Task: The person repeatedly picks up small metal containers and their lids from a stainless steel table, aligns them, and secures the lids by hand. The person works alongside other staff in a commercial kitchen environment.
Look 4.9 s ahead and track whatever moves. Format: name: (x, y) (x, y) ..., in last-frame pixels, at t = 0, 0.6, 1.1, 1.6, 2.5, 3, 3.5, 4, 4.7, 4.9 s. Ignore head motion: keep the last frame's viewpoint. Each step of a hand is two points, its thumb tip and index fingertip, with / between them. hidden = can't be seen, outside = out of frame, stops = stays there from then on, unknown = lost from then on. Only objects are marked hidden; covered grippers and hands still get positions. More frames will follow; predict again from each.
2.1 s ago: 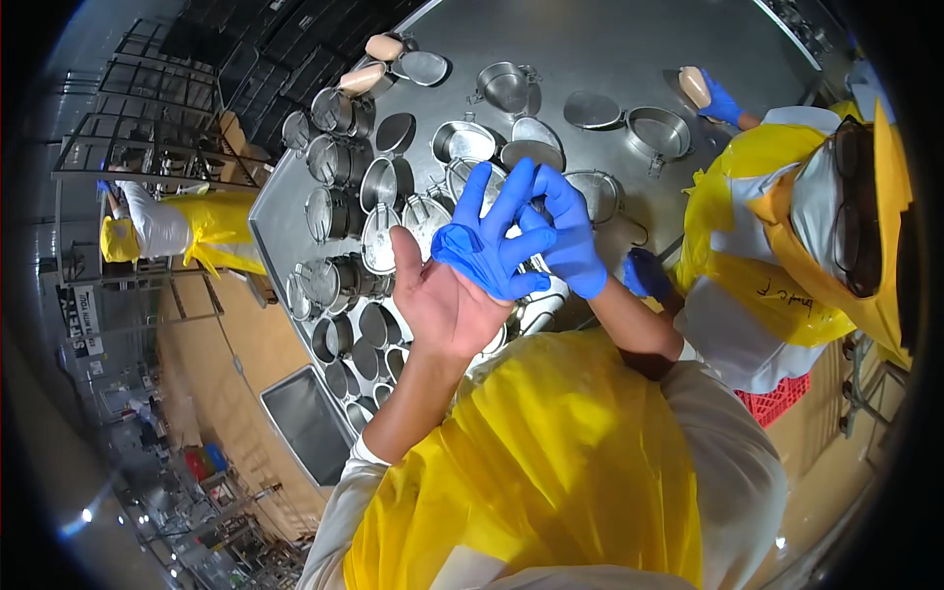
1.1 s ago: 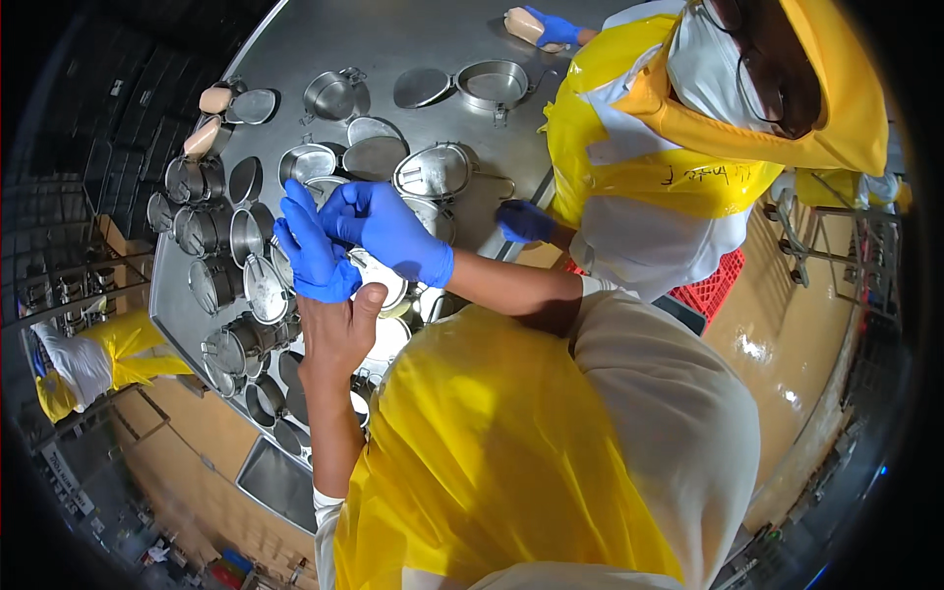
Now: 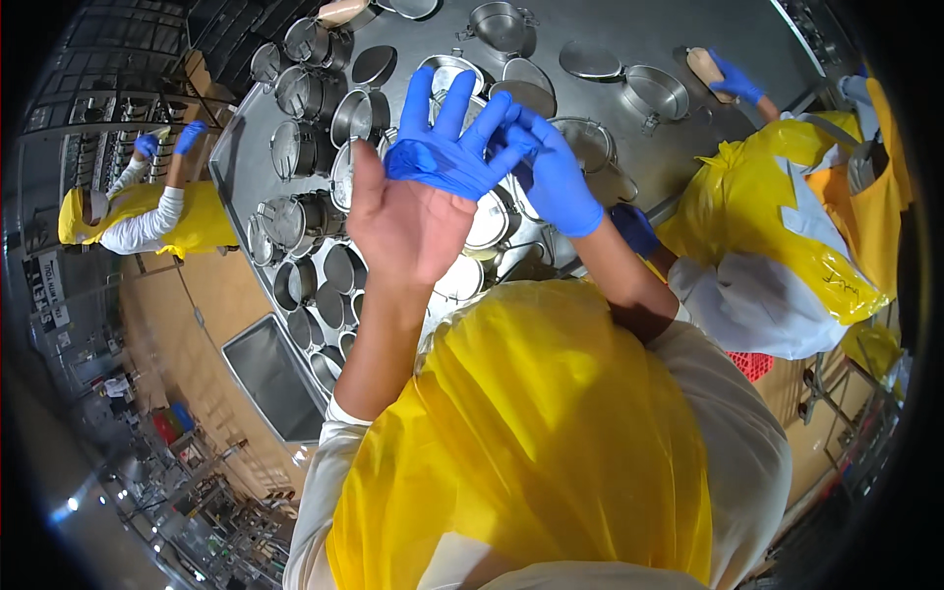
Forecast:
left hand: (355, 143)/(434, 72) (340, 160)/(456, 84) (346, 166)/(421, 83) (315, 155)/(374, 89) (417, 190)/(390, 139) (480, 215)/(430, 146) (520, 252)/(477, 169) (526, 240)/(478, 150) (482, 188)/(454, 102) (368, 138)/(419, 60)
right hand: (509, 119)/(495, 118) (502, 153)/(505, 142) (504, 146)/(487, 128) (489, 144)/(475, 148) (466, 172)/(452, 160) (473, 213)/(468, 201) (487, 231)/(478, 219) (471, 221)/(466, 203) (488, 145)/(473, 155) (468, 155)/(457, 150)

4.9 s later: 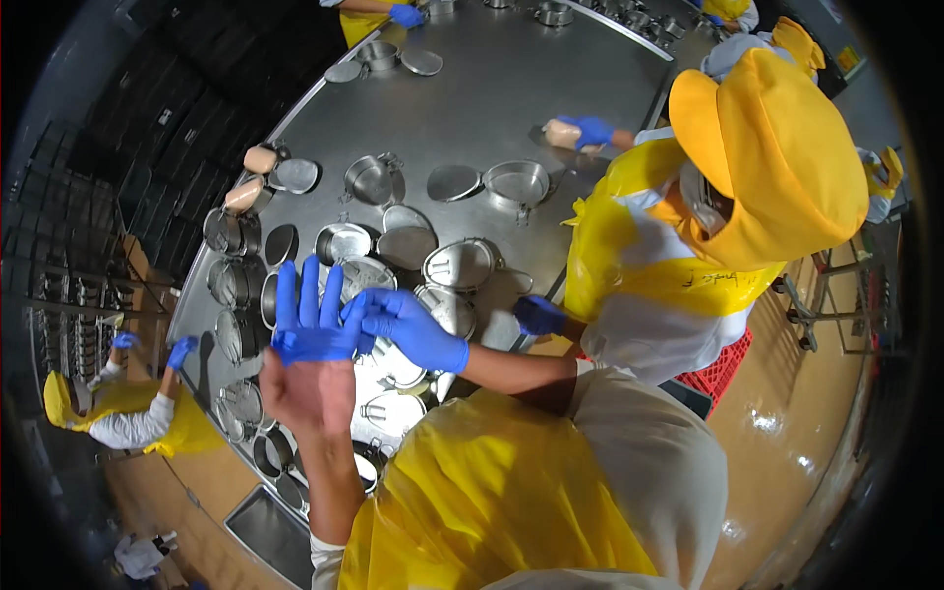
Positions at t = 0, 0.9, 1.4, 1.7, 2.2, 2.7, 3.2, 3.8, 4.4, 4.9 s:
left hand: (269, 346)/(294, 264) (220, 339)/(261, 241) (225, 355)/(266, 253) (233, 385)/(258, 269) (212, 364)/(253, 254) (232, 389)/(280, 250) (232, 354)/(284, 251) unknown
right hand: (360, 321)/(352, 319) (362, 300)/(364, 305) (360, 302)/(358, 301) (369, 326)/(369, 322) (356, 319)/(353, 314) (394, 245)/(379, 254) (376, 316)/(371, 300) (376, 323)/(366, 309) (366, 306)/(355, 305) (365, 318)/(361, 320)

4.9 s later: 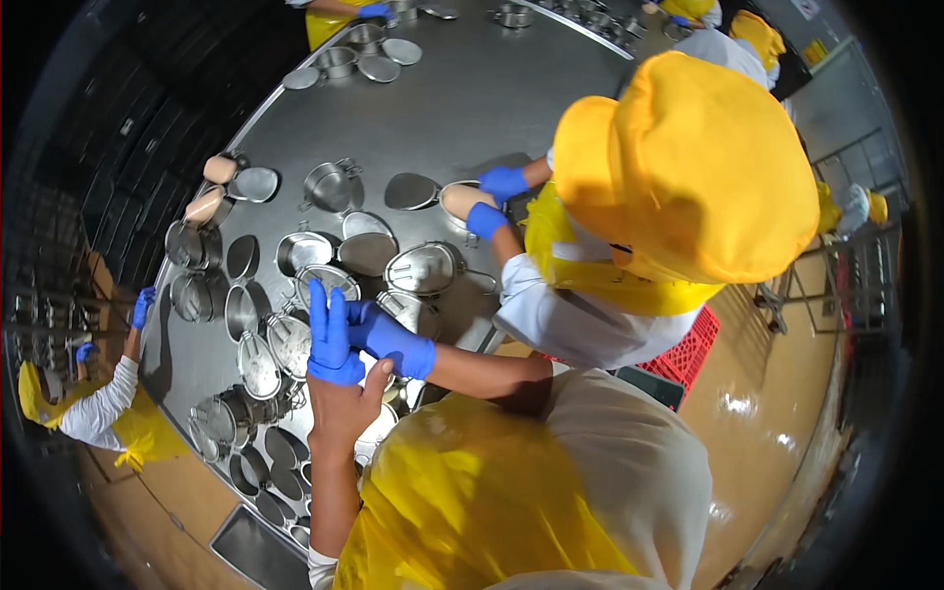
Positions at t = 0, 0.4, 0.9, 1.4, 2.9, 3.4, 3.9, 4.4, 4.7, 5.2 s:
left hand: (395, 356)/(338, 293) (412, 364)/(362, 298) (427, 361)/(377, 296) (381, 361)/(344, 298) (266, 389)/(281, 299) (355, 372)/(315, 304) (398, 365)/(347, 296) (394, 358)/(338, 291) (266, 355)/(272, 285) (248, 361)/(270, 285)
right hand: (326, 329)/(322, 331) (337, 328)/(320, 315) (341, 343)/(324, 311) (334, 327)/(314, 318) (337, 349)/(323, 347) (345, 349)/(336, 336) (356, 362)/(341, 343) (344, 336)/(337, 326) (341, 309)/(336, 319) (337, 324)/(339, 327)

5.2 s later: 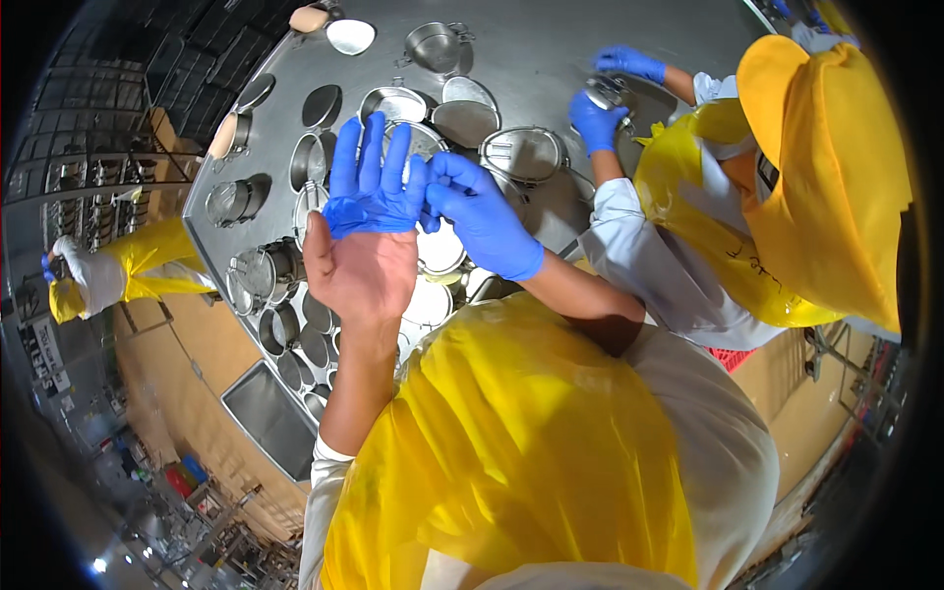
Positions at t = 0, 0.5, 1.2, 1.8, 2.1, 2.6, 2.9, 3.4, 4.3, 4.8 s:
left hand: (303, 211)/(352, 126) (319, 247)/(351, 133) (320, 245)/(352, 138) (318, 211)/(275, 181) (149, 307)/(147, 294) (176, 294)/(179, 220) (284, 263)/(250, 177) (375, 219)/(315, 161) (408, 213)/(391, 171) (423, 233)/(413, 191)
right hand: (424, 187)/(425, 191) (426, 182)/(423, 195) (421, 193)/(421, 197) (438, 172)/(426, 178) (434, 177)/(425, 188) (333, 257)/(325, 236) (316, 247)/(319, 215) (353, 229)/(354, 215) (385, 202)/(390, 196) (393, 213)/(403, 209)

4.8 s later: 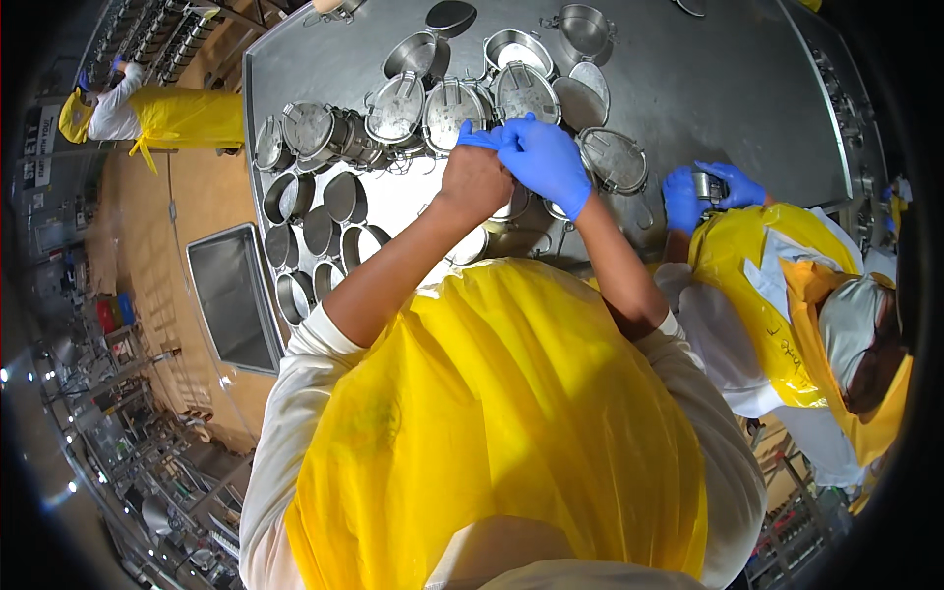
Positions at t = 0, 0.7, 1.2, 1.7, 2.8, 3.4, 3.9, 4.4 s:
left hand: (507, 174)/(517, 134) (377, 92)/(499, 57) (374, 89)/(503, 49) (429, 106)/(473, 35) (531, 139)/(520, 52) (538, 142)/(515, 66) (534, 142)/(534, 77) (518, 149)/(530, 114)
right hand: (503, 139)/(509, 142) (515, 110)/(512, 104) (518, 131)/(513, 116) (507, 113)/(511, 105) (533, 111)/(521, 113) (510, 126)/(511, 123) (542, 104)/(542, 88) (508, 139)/(513, 134)

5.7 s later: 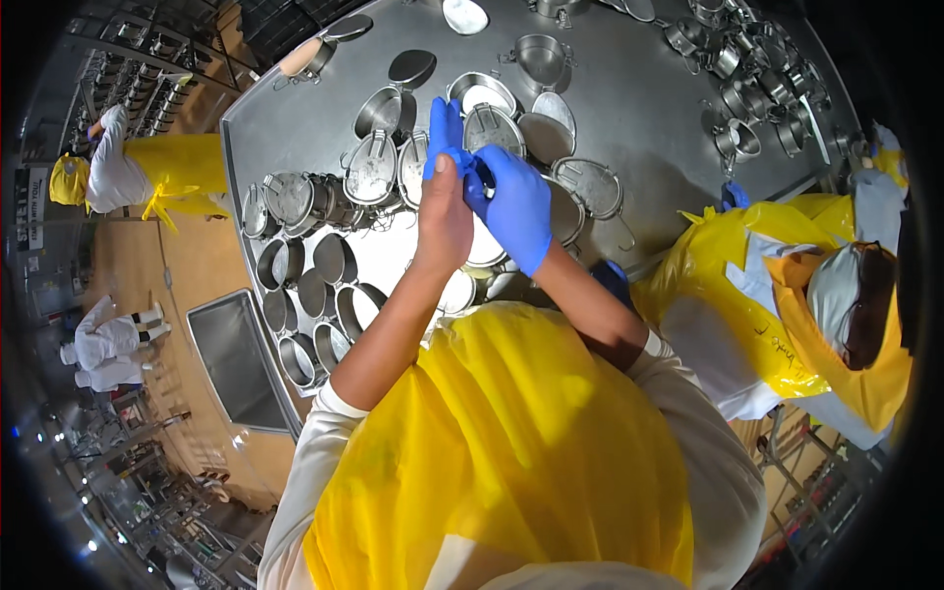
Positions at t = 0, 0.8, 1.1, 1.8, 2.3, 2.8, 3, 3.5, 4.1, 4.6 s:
left hand: (434, 149)/(446, 106) (405, 140)/(402, 113) (453, 138)/(420, 109) (505, 153)/(496, 114) (476, 135)/(405, 95) (435, 120)/(439, 126) (421, 115)/(430, 100) (418, 120)/(404, 93) (453, 169)/(438, 146) (471, 175)/(466, 139)
right hand: (472, 180)/(480, 172) (427, 194)/(436, 173) (443, 161)/(457, 147) (516, 133)/(533, 134) (475, 170)/(481, 152) (424, 190)/(418, 165) (433, 161)/(442, 145) (445, 174)/(444, 161) (441, 210)/(453, 210) (460, 193)/(453, 187)

